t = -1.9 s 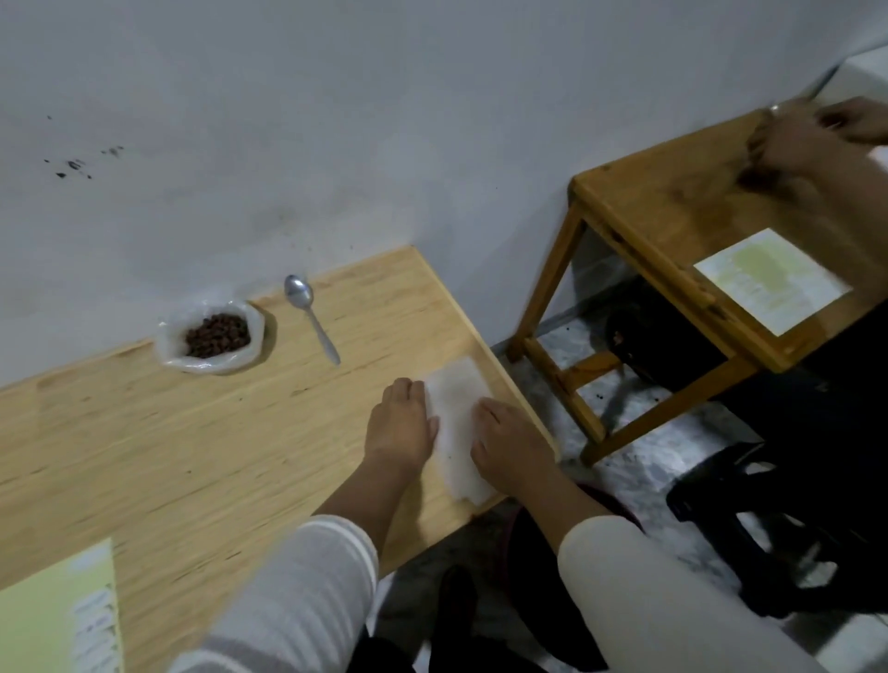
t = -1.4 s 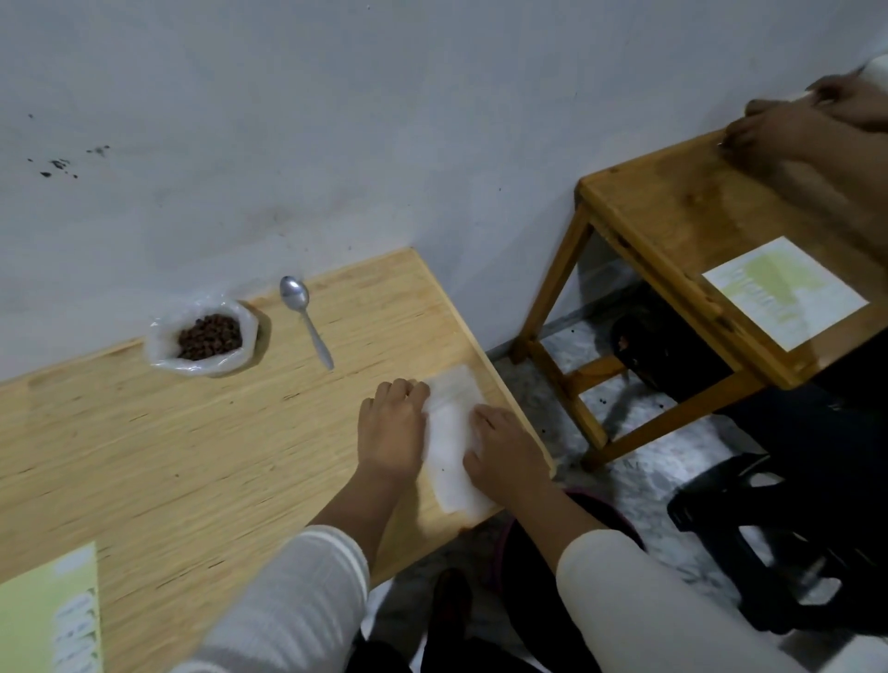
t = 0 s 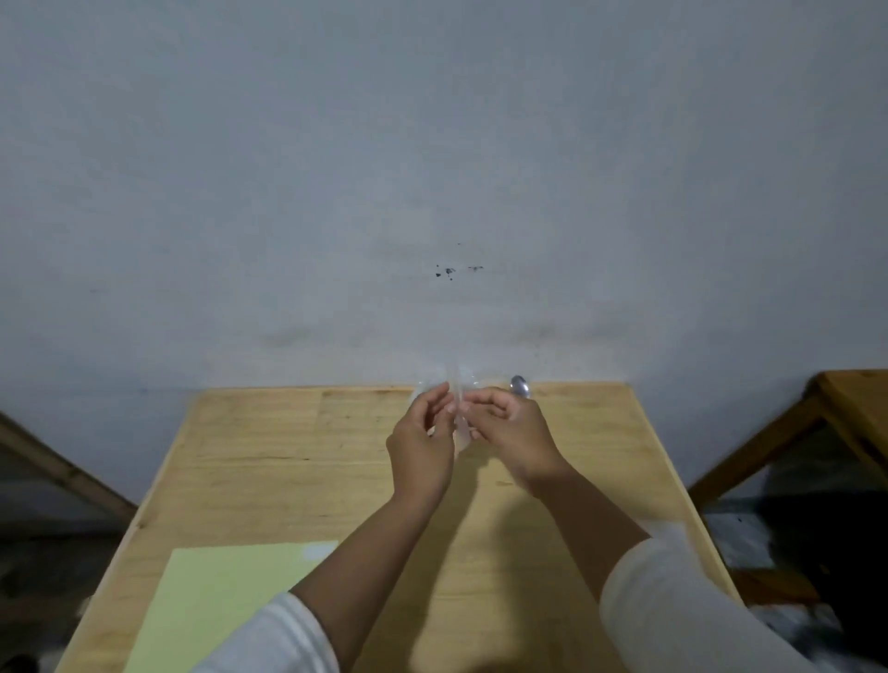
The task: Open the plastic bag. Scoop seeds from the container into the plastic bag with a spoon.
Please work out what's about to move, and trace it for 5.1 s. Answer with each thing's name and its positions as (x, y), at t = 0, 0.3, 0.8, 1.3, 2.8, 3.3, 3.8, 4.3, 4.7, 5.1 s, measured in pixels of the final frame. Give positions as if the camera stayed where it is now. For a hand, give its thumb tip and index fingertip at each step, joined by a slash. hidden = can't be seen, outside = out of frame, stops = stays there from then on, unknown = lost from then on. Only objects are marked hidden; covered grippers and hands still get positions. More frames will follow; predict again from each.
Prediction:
translucent zip bag: (459, 409) (419, 399) (436, 391) (448, 396) (412, 446) (413, 444) (387, 431) (422, 437) (428, 421) (429, 418)
metal spoon: (520, 389) (520, 389) (520, 389) (520, 389) (520, 389) (518, 410) (493, 386) (492, 414) (496, 406) (491, 387)
left hand: (449, 403)/(449, 384) (415, 388)/(411, 380) (431, 378)/(430, 378) (433, 384)/(438, 382) (439, 470)/(395, 410) (443, 462)/(394, 411) (411, 452)/(364, 396) (444, 452)/(404, 406) (448, 433)/(406, 387) (452, 428)/(404, 381)
right hand: (460, 405)/(459, 400) (417, 400)/(418, 392) (442, 390)/(438, 381) (447, 394)/(437, 382) (502, 425)/(496, 419) (531, 446)/(531, 439) (508, 401)/(502, 398) (511, 408)/(499, 407) (525, 399)/(507, 399) (525, 372)/(506, 375)

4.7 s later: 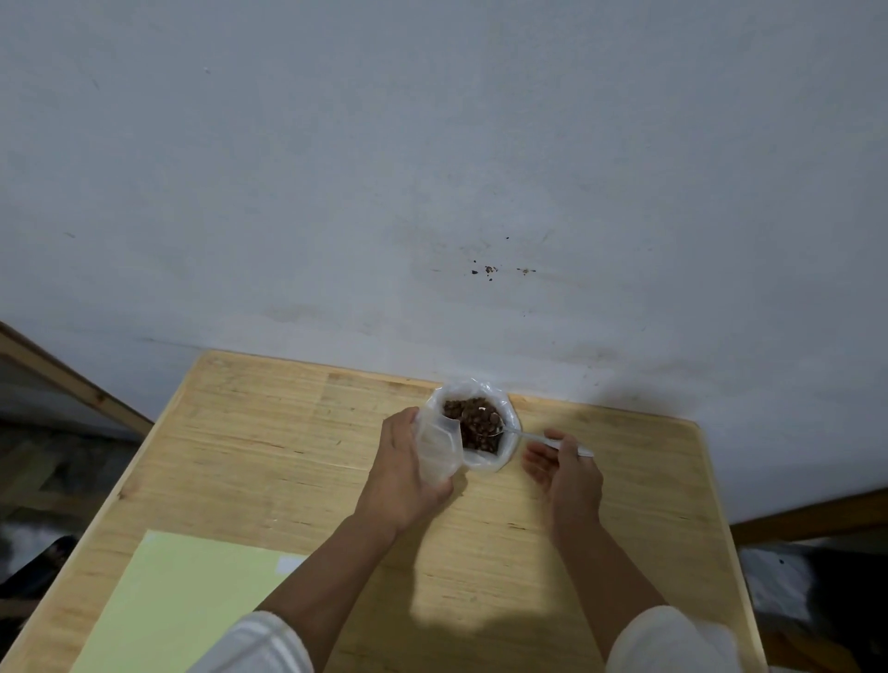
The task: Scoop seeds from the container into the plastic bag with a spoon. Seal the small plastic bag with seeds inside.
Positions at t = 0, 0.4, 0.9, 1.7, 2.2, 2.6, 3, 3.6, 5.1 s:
translucent zip bag: (438, 450) (441, 446) (443, 442) (423, 463) (431, 456) (420, 459) (422, 454) (422, 459) (377, 550)
metal spoon: (527, 436) (524, 417) (517, 411) (522, 436) (506, 416) (516, 433) (513, 436) (486, 433) (561, 461)
left hand: (461, 470)/(420, 402) (466, 464)/(419, 394) (473, 461)/(424, 392) (454, 487)/(401, 415) (468, 475)/(409, 408) (459, 483)/(398, 413) (452, 484)/(399, 415) (453, 473)/(396, 405) (404, 529)/(358, 449)
right hand: (565, 439)/(542, 434) (571, 413)/(546, 413) (561, 403)/(534, 405) (559, 438)/(538, 433) (552, 406)/(521, 407) (550, 433)/(531, 431) (543, 438)/(526, 433) (519, 428)/(506, 424) (388, 481)/(389, 493)

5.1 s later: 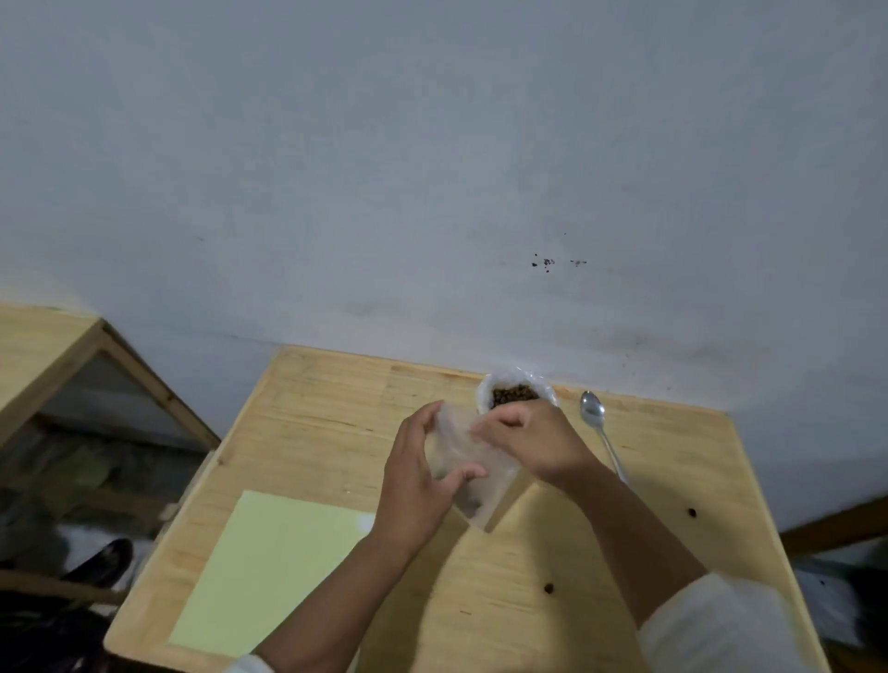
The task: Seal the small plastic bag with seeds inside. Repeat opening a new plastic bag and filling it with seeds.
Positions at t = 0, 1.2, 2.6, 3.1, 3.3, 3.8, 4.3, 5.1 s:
translucent zip bag: (473, 468) (392, 463) (420, 624) (422, 627) (444, 598) stops
translucent zip bag: (767, 611) (767, 611) (767, 611) (767, 611) (767, 611) (767, 611) (753, 669) (655, 460)
left hand: (482, 469)/(442, 402) (379, 419)/(385, 413) (415, 564)/(421, 529) (422, 569)/(426, 546) (466, 575)/(469, 557) (678, 609)/(680, 577) (696, 608)/(691, 577) (627, 444)/(619, 420)
right hand: (472, 425)/(471, 437) (435, 429)/(433, 425) (449, 562)/(452, 548) (435, 624)/(451, 595) (518, 568)/(526, 546) (751, 656)/(766, 623) (741, 669)/(739, 652) (653, 459)/(643, 456)

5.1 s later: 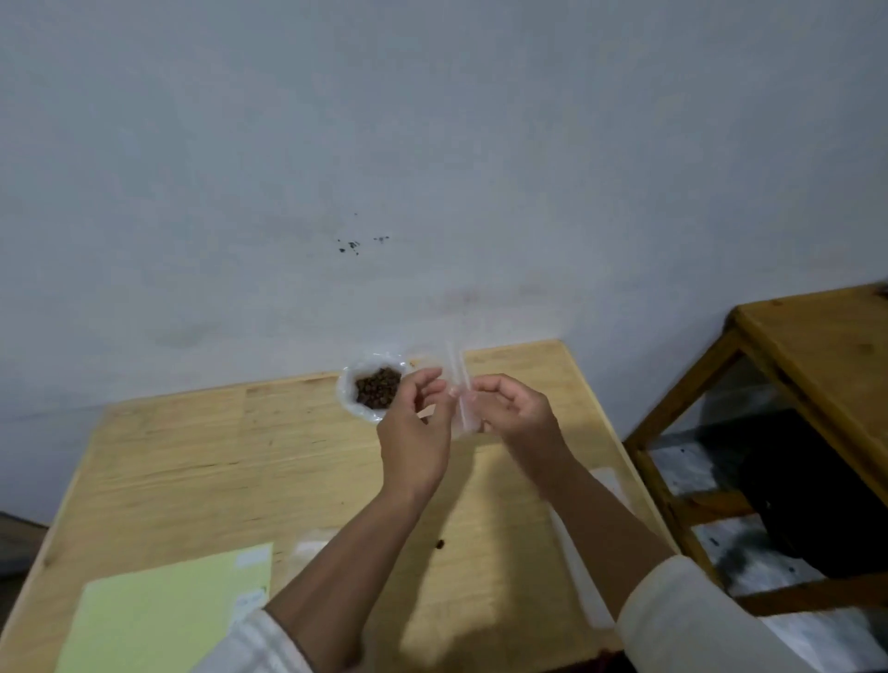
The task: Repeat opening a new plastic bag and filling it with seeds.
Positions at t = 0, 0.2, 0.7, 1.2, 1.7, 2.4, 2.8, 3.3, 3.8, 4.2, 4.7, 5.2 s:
translucent zip bag: (457, 393) (396, 394) (345, 377) (376, 359) (379, 362) (369, 394) (362, 412) (350, 431) (365, 431) stops
metal spoon: (457, 383) (457, 383) (457, 383) (457, 383) (457, 383) (457, 383) (457, 383) (457, 383) (457, 387) (428, 363) (414, 385) (409, 383)
left hand: (448, 387)/(439, 369) (390, 387)/(392, 366) (334, 370)/(354, 369) (374, 358)/(376, 345) (377, 361)/(390, 362) (423, 446)/(362, 340) (399, 438)/(363, 361) (373, 442)/(315, 399) (386, 437)/(325, 404) (385, 434)/(324, 399) (388, 434)/(324, 396) (388, 426)/(325, 394)
right hand: (468, 393)/(462, 393) (406, 382)/(396, 383) (353, 376)/(346, 377) (379, 355)/(378, 354) (390, 357)/(384, 353) (380, 389)/(361, 379) (390, 391)/(368, 387) (462, 390)/(469, 396) (477, 407)/(476, 409) (442, 369)/(437, 369) (425, 376)/(415, 382) (438, 360)/(421, 372)

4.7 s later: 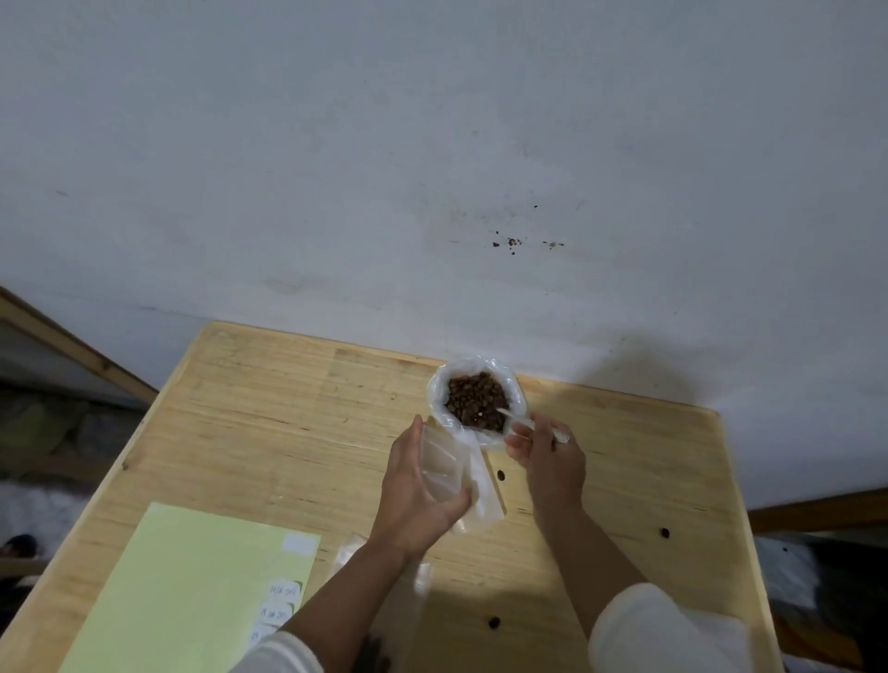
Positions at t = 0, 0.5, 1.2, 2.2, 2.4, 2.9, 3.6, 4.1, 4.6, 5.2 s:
translucent zip bag: (457, 475) (459, 469) (459, 472) (459, 470) (458, 469) (463, 469) (462, 482) (478, 488) (419, 522) (331, 636)
metal spoon: (522, 420) (528, 431) (505, 418) (498, 418) (509, 413) (510, 433) (587, 459) (578, 457) stops
left hand: (479, 483)/(420, 406) (482, 471)/(421, 401) (481, 473)/(423, 400) (483, 470)/(425, 396) (483, 469)/(424, 396) (482, 471)/(424, 399) (487, 492)/(420, 413) (516, 507)/(439, 412) (434, 513)/(383, 399) (278, 503)/(261, 487)
right hand: (541, 419)/(526, 421) (568, 416)/(542, 423) (523, 416)/(511, 417) (515, 414)/(505, 416) (536, 411)/(522, 414) (547, 427)/(534, 424) (602, 493)/(604, 491) (559, 457)/(552, 464) (426, 467)/(419, 470) (408, 510)/(394, 525)

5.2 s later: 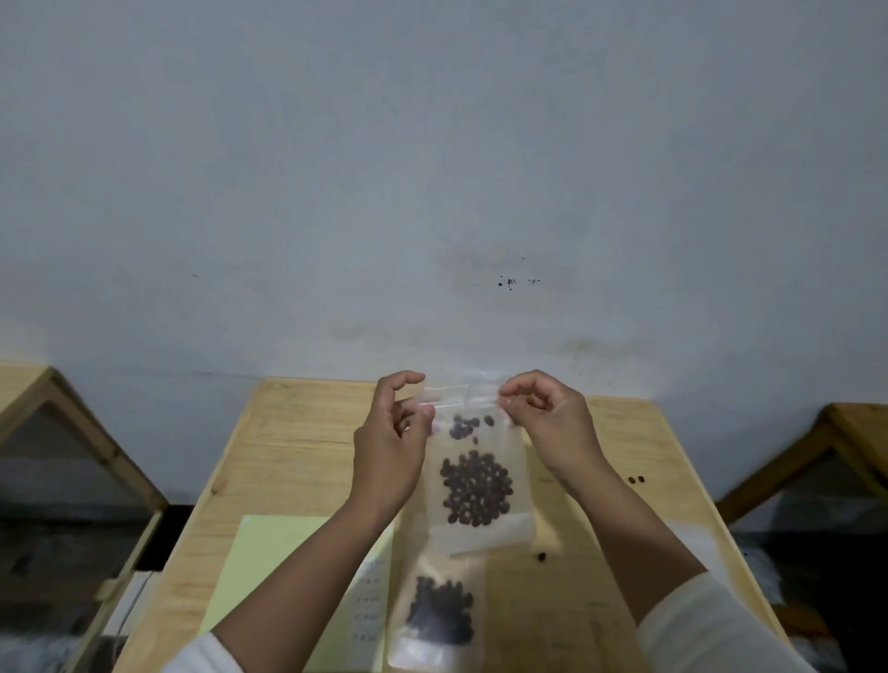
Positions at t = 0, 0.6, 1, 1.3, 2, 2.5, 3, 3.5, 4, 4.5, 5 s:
translucent zip bag: (475, 469) (447, 472) (447, 493) (449, 549) (439, 579) (445, 591) (449, 556) stops
translucent zip bag: (698, 555) (698, 555) (698, 555) (698, 555) (698, 555) (698, 555) (698, 555) (698, 555) (706, 584) (654, 426) (534, 387)
left hand: (428, 405)/(429, 383) (427, 405)/(436, 397) (449, 415)/(446, 413) (427, 497)/(428, 482) (411, 548)/(414, 522) (435, 534)/(433, 503) (554, 515)/(564, 498) (650, 546)/(646, 514) (655, 521)/(666, 515) (627, 399)/(602, 376) (521, 373)/(520, 360)
right hand: (502, 397)/(500, 397) (468, 411)/(468, 402) (457, 431)/(458, 419) (465, 502)/(467, 497) (453, 538)/(459, 527) (464, 528)/(471, 511) (627, 502)/(633, 482) (702, 574)/(706, 556) (716, 560)/(713, 549) (658, 418)/(658, 421) (536, 377)/(524, 377)

